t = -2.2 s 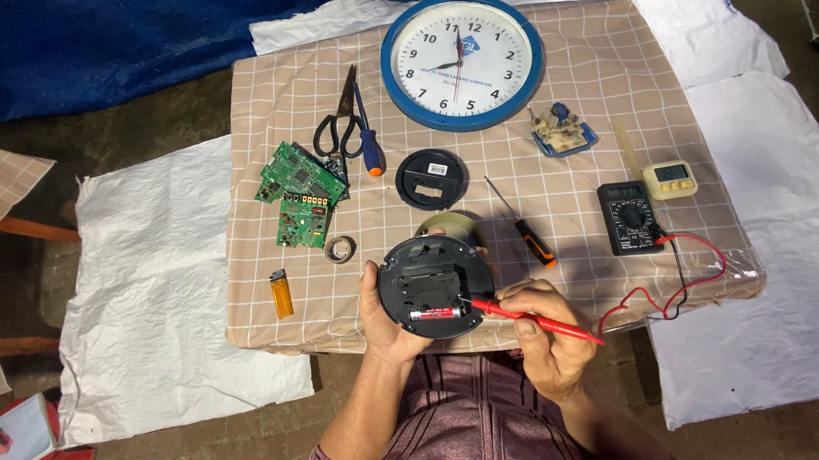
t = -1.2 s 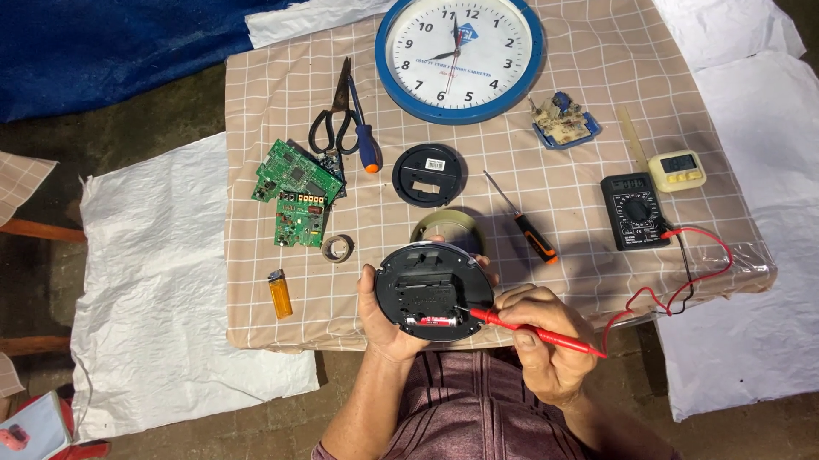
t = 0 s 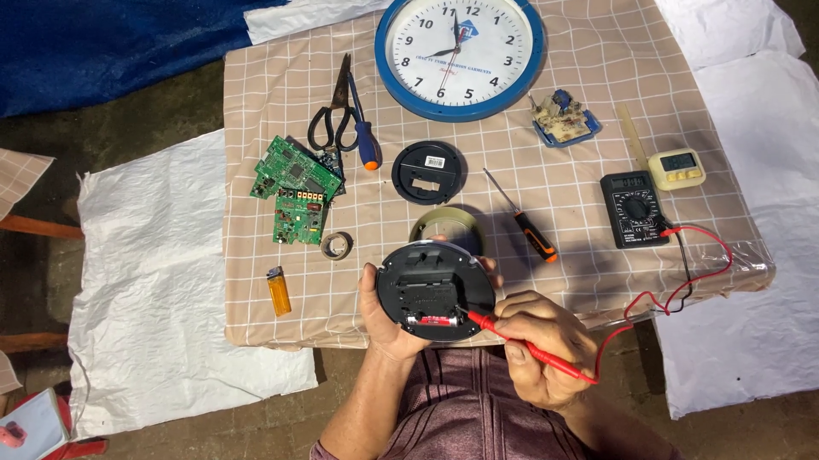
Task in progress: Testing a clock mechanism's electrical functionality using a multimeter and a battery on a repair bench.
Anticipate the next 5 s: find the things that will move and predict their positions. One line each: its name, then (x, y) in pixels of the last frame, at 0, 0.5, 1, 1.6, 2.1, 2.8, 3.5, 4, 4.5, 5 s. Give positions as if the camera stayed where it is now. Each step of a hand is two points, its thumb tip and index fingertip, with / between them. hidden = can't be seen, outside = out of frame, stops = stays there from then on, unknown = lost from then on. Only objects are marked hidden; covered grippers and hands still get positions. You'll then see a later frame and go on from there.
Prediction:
round black clock mechanism with red battery: (434, 291) (446, 280) (441, 288) (435, 302) (438, 297) (439, 276) (436, 269) (435, 273) (443, 277) (443, 275)
red multimeter probe: (526, 346) (543, 297) (544, 296) (533, 351) (537, 331) (531, 311) (507, 300) stops
left hand: (368, 267)/(436, 247) (385, 255)/(445, 242) (376, 266)/(443, 238) (375, 266)/(447, 246) (377, 267)/(451, 243) (375, 262)/(431, 238) (373, 253)/(419, 237) (372, 256)/(417, 241) (378, 261)/(426, 246) (378, 257)/(429, 244)
right hand: (517, 340)/(502, 325) (536, 296)/(523, 285) (541, 292)/(524, 286) (524, 350)/(506, 330) (530, 328)/(512, 313) (526, 312)/(514, 296) (497, 299)/(487, 286) (499, 306)/(485, 290) (500, 309)/(486, 294) (500, 301)/(486, 292)

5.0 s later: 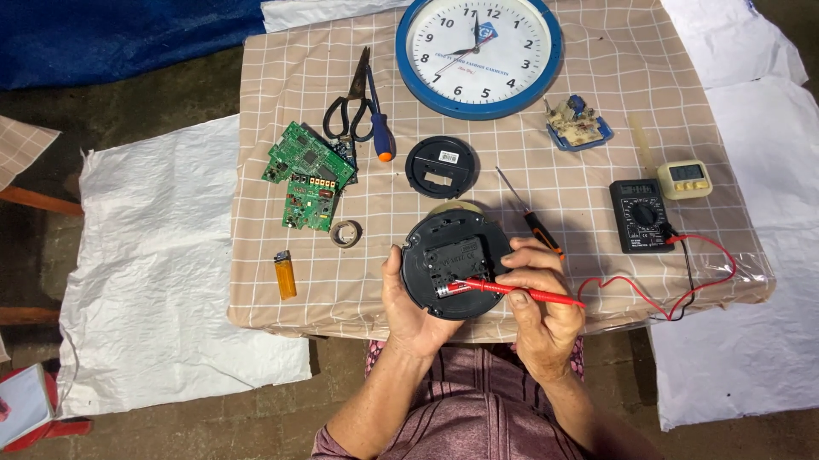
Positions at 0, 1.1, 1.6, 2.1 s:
round black clock mechanism with red battery: (456, 264) (459, 252) (463, 246) (468, 244)
red multimeter probe: (520, 293) (535, 210) (521, 223) (523, 232)
left hand: (393, 243)/(443, 233) (404, 232)/(447, 224) (414, 226)/(450, 218) (421, 218)/(455, 213)
right hand: (517, 289)/(501, 280) (541, 222)/(530, 202) (511, 222)/(511, 201) (511, 220)/(506, 205)

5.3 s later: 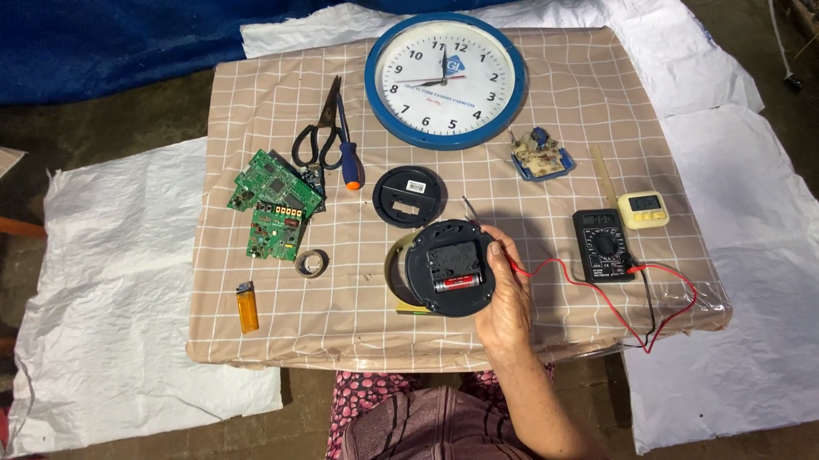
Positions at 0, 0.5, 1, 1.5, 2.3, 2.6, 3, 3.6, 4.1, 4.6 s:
round black clock mechanism with red battery: (450, 267) (451, 269) (436, 285) (428, 281) (427, 290) (430, 295) (431, 301) (420, 297) (416, 295) (415, 289)
red multimeter probe: (502, 253) (502, 254) (491, 265) (477, 256) (528, 261) (512, 286) (505, 289) (499, 291) (500, 292) (503, 302)
right hand: (493, 243)/(486, 230) (493, 245)/(486, 230) (479, 255)/(467, 241) (475, 249)/(453, 235) (533, 265)/(513, 233) (533, 284)/(511, 280) (525, 285)/(505, 283) (520, 283)/(498, 286) (521, 285)/(500, 287) (525, 298)/(504, 297)

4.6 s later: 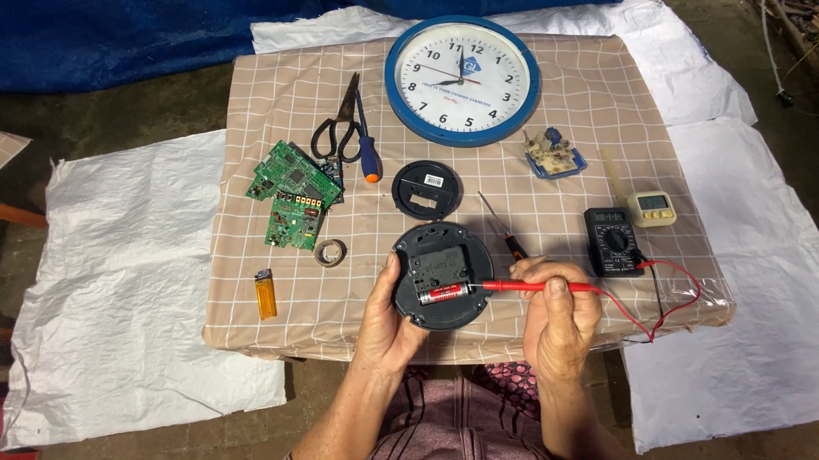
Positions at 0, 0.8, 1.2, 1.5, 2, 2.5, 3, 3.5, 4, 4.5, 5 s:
round black clock mechanism with red battery: (442, 276) (459, 264) (462, 261) (463, 261) (466, 263) (468, 264) (470, 265) (466, 264) (466, 264) (468, 267) (470, 271)
red multimeter probe: (532, 286) (516, 284) (515, 307) (514, 313) (515, 314) (518, 318) (511, 315) (518, 327) (512, 332) (510, 335) (508, 340)
left hand: (395, 256)/(423, 244) (412, 246)/(439, 232) (417, 243)/(441, 226) (422, 244)/(443, 221) (428, 249)/(441, 220) (428, 248)/(440, 221) (430, 249)/(443, 220) (422, 251)/(439, 219) (420, 250)/(440, 220) (422, 255)/(440, 223) (426, 259)/(442, 225)
right hand: (554, 282)/(532, 282) (529, 285)/(509, 278) (521, 312)/(509, 296) (515, 322)/(503, 304) (518, 322)/(505, 302) (523, 327)/(508, 306) (515, 322)/(503, 304) (524, 338)/(511, 317) (514, 340)/(503, 321) (508, 346)/(499, 322) (506, 351)/(496, 327)

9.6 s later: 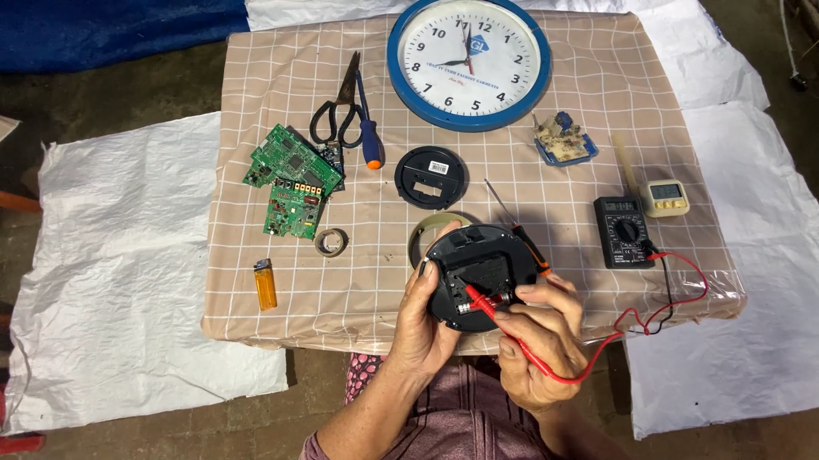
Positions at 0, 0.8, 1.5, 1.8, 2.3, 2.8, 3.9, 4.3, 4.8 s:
round black clock mechanism with red battery: (480, 277) (470, 275) (464, 273) (463, 276) (462, 277) (459, 278) stops
red multimeter probe: (513, 336) (526, 323) (540, 286) (547, 287) (550, 289) stops
left hand: (435, 265)/(454, 229) (424, 263)/(444, 228) (416, 259)/(438, 226) (414, 258)/(438, 227) (411, 256)/(437, 226) (409, 257)/(436, 228) (405, 256)/(434, 242) (410, 255)/(437, 236) (409, 258)/(436, 235)
right hand: (508, 343)/(501, 318) (527, 334)/(518, 312) (557, 289)/(538, 278) (567, 289)/(546, 281) (570, 288)/(548, 283) (572, 291)/(549, 285) (577, 295)/(555, 290) stops

